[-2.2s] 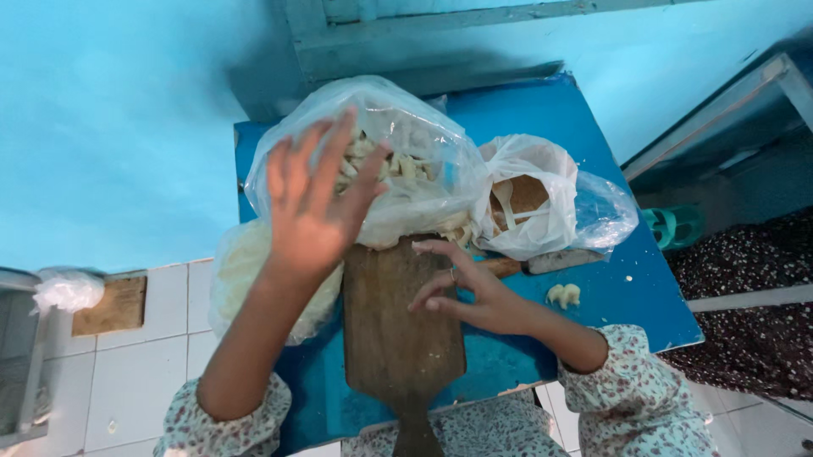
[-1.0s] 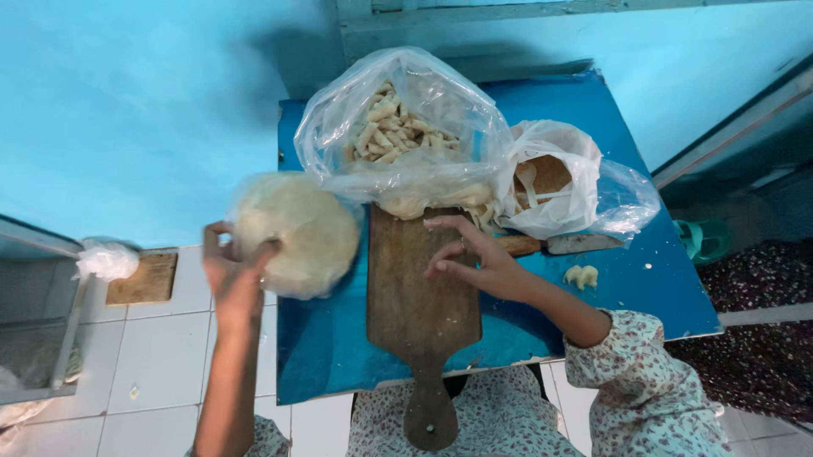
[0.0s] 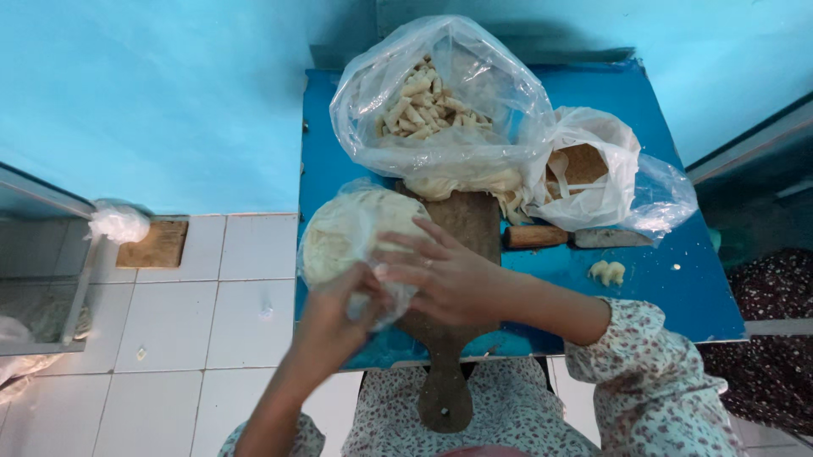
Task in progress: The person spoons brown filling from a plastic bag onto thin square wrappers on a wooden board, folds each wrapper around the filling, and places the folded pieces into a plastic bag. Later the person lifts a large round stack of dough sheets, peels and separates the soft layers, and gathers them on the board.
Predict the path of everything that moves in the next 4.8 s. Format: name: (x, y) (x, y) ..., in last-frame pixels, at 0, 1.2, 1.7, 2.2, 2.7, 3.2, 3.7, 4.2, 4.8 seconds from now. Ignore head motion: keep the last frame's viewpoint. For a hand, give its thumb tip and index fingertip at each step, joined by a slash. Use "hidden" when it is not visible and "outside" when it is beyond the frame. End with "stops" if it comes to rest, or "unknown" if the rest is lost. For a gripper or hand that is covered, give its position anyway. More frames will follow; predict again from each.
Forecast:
clear plastic bag of round dough sheets: (356, 244) (376, 264) (379, 261) (374, 248) (372, 249) (376, 249) (376, 246) (379, 247) (371, 273)
small stack of round dough sheets: hidden hidden hidden hidden hidden (373, 265) (367, 269) (398, 264) (584, 217)
left hand: (383, 302)/(380, 279) (386, 342)/(374, 309) (367, 313)/(329, 252) (360, 277)/(342, 250) (350, 287)/(338, 269) (365, 286)/(344, 257) (361, 290)/(343, 258) (362, 285)/(342, 246) (295, 298)/(296, 280)
right hand: (411, 301)/(389, 274) (418, 322)/(402, 299) (384, 283)/(364, 250) (398, 256)/(375, 233) (400, 282)/(383, 266) (383, 274)/(373, 236) (379, 275)/(357, 246) (456, 285)/(439, 256) (600, 234)/(650, 171)

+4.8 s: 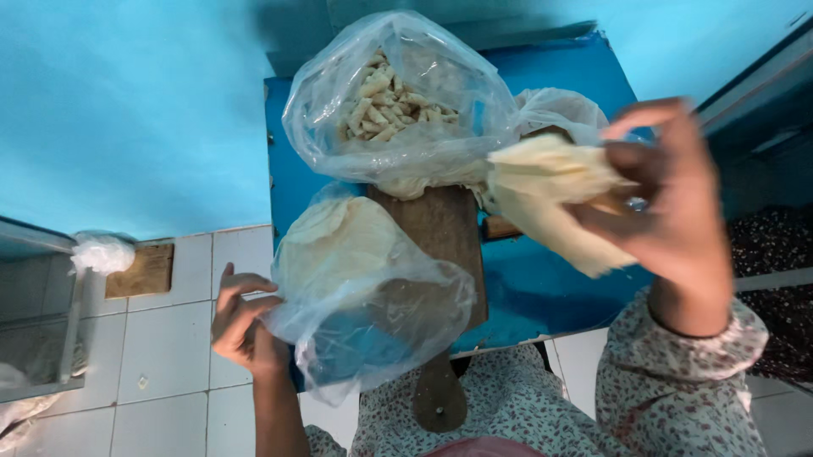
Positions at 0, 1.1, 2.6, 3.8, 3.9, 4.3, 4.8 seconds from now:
clear plastic bag of round dough sheets: (356, 279) (346, 274) (350, 264) (343, 274) (335, 273) (330, 243) (329, 241)
small stack of round dough sheets: (559, 201) (456, 236) stops
second bunch of round dough sheets: hidden hidden (366, 297) (473, 232) stops
left hand: (280, 314)/(279, 296) (297, 329)/(298, 304) (303, 301)/(299, 296) (317, 304)/(311, 285) (300, 298)/(285, 278) (388, 309)/(334, 247) (352, 283)/(335, 246)
right hand: (577, 215)/(618, 147) (396, 332)/(366, 318) (404, 324)/(387, 306) (393, 320)/(358, 320) (370, 287)/(335, 228) (349, 247)/(341, 152) (502, 207)/(570, 82)

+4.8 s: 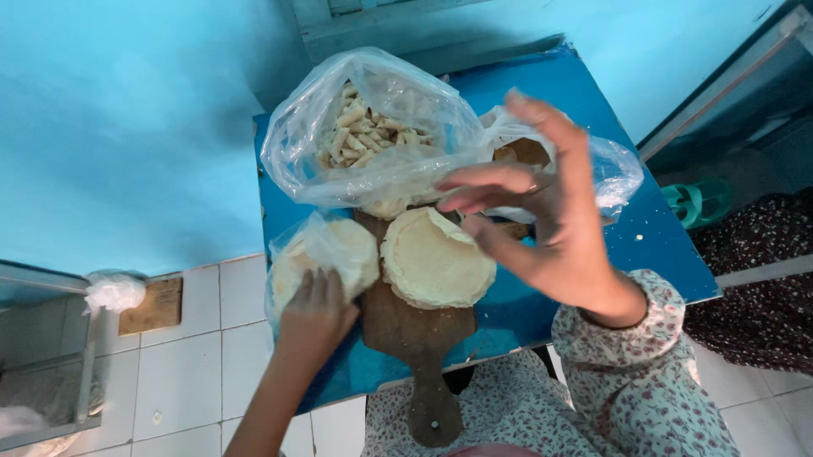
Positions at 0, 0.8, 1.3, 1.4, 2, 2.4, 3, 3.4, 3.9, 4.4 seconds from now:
clear plastic bag of round dough sheets: (323, 264) (306, 286) (298, 284) stops
left hand: (350, 304)/(331, 269) (248, 269)/(257, 276) (382, 244)/(388, 240) (390, 245)/(398, 242) (426, 293)/(411, 249) (417, 294)/(409, 253) (409, 300)/(410, 280) (415, 304)/(410, 278) (417, 302)/(409, 263) (417, 302)/(419, 266)
right hand: (475, 221)/(518, 103) (427, 273)/(405, 224) (431, 295)/(411, 255) (434, 288)/(414, 251) (445, 271)/(433, 225) (444, 274)/(427, 237) (432, 311)/(417, 254) (433, 300)/(420, 253) (457, 249)/(459, 200) (478, 222)/(487, 170)

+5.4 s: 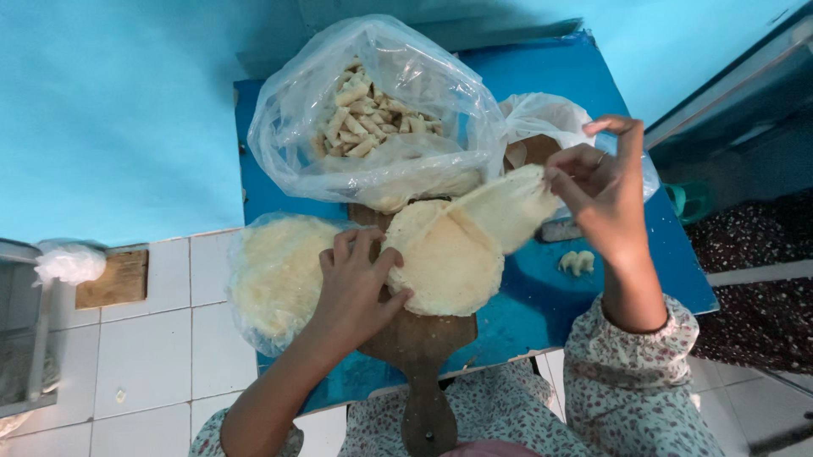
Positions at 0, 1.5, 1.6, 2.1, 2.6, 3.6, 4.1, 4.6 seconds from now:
thin round dough sheet: (498, 213) (402, 377) (396, 392) (398, 386) (270, 265) (278, 286) stops
thin round dough sheet: hidden hidden hidden hidden hidden (433, 244) (460, 235) (526, 210)
left hand: (407, 297)/(396, 266) (372, 346)/(380, 298) (380, 356)/(380, 323) (350, 370)/(341, 357) (259, 274)/(252, 269) (402, 296)/(401, 275) stops
right hand: (550, 171)/(592, 131) (415, 317)/(384, 263) (413, 320)/(381, 266) (406, 334)/(374, 279) (340, 236)/(332, 230) (422, 280)/(415, 243) (491, 212)/(504, 174) (563, 176)/(619, 143)

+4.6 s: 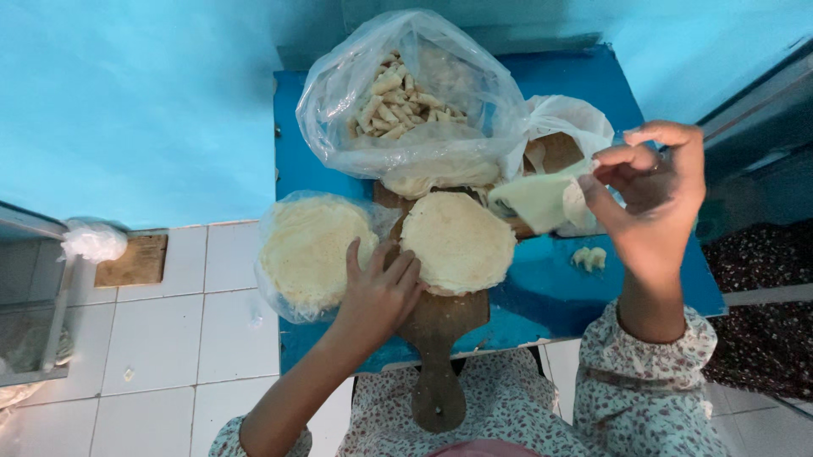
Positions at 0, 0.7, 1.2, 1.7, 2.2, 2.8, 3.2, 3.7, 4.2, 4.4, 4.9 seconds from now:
thin round dough sheet: (544, 199) (423, 338) (424, 324) (398, 349) (333, 279) (316, 249) stops
thin round dough sheet: hidden hidden hidden hidden hidden hidden (454, 231) (443, 239) stops
left hand: (420, 286)/(415, 263) (398, 300)/(399, 278) (404, 340)/(402, 328) (385, 316)/(382, 306) (301, 261)/(293, 259) (295, 247)/(283, 229) (423, 280)/(423, 264) (438, 300)/(439, 266) (438, 303)/(436, 275) (436, 302)/(436, 274) (436, 305)/(434, 280)
right hand: (579, 175)/(635, 145) (449, 368)/(421, 304) (465, 365)/(426, 345) (447, 304)/(455, 218) (366, 230)/(342, 170) (429, 254)/(406, 216) (446, 278)/(430, 240) (460, 256)/(449, 214) (452, 275)/(439, 234) (448, 273)/(436, 235) (448, 272)/(433, 237)

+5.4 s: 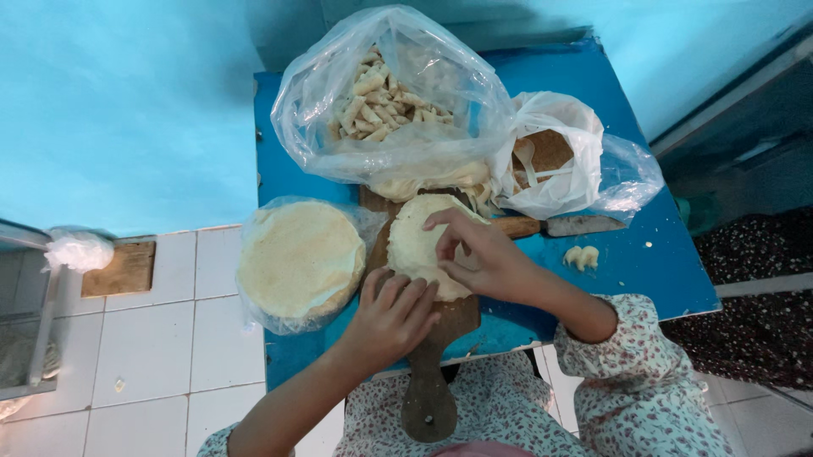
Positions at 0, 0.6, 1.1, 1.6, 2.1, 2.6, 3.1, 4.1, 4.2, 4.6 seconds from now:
thin round dough sheet: (428, 242) (430, 239) (453, 235) (512, 188) (531, 252) (367, 261) (301, 256) stops
left hand: (434, 314)/(432, 283) (433, 311)/(427, 286) (432, 310)/(428, 287) (434, 308)/(428, 286) (437, 303)/(433, 269) (336, 286)/(337, 269) (269, 301)/(281, 275) (419, 304)/(420, 275) (423, 304)/(423, 274) (426, 307)/(422, 277)
right hand: (443, 266)/(429, 229) (435, 272)/(419, 224) (483, 202)/(491, 157) (557, 155)/(600, 117) (563, 233)/(611, 188) (395, 238)/(385, 201) (392, 262)/(372, 251) (437, 271)/(430, 242) (445, 263)/(439, 233) (485, 214)/(491, 184)

